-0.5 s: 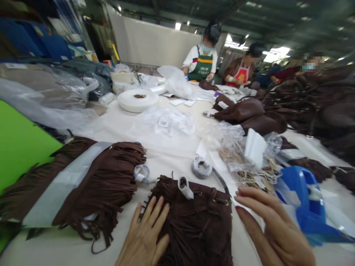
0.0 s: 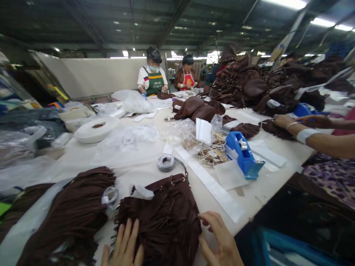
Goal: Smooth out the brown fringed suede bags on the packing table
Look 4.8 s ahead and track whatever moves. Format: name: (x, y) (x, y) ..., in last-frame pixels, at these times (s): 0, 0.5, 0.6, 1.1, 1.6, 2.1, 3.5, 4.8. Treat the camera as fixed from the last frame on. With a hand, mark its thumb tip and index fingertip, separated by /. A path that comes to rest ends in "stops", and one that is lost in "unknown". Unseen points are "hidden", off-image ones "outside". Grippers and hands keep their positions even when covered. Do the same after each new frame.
brown fringed suede bag: (162, 220) (173, 210) (180, 212) (182, 213) (179, 212) (178, 211) (168, 212) (166, 211)
right hand: (204, 235)/(198, 218) (204, 233)/(194, 226) (203, 235)/(193, 227) (210, 235)/(201, 237) (206, 233)/(199, 219) (198, 226)/(198, 222) (201, 222)/(197, 220) (188, 217)/(194, 228)

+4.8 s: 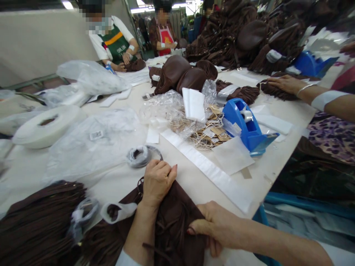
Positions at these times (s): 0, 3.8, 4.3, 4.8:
brown fringed suede bag: (158, 229) outside (143, 261) (149, 258)
right hand: (189, 231)/(198, 240) outside (195, 234)/(191, 237) outside

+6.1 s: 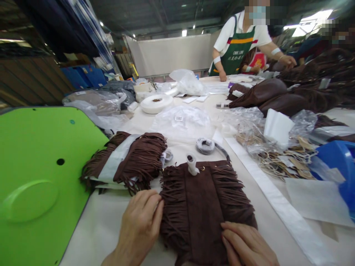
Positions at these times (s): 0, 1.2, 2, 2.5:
brown fringed suede bag: (204, 211) (202, 206) (195, 195) (200, 198)
left hand: (163, 205)/(165, 205) (208, 242)/(204, 235) (201, 211)/(207, 201) (206, 212)/(206, 196)
right hand: (231, 240)/(222, 237) (209, 246)/(204, 219) (193, 165)/(193, 168) (196, 171)/(193, 171)

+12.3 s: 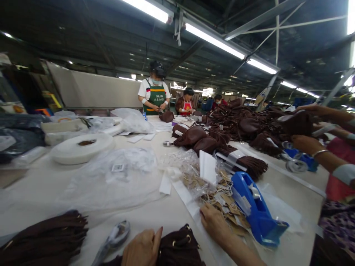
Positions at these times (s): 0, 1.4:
right hand: (206, 217)/(200, 220) (196, 221)/(194, 210)

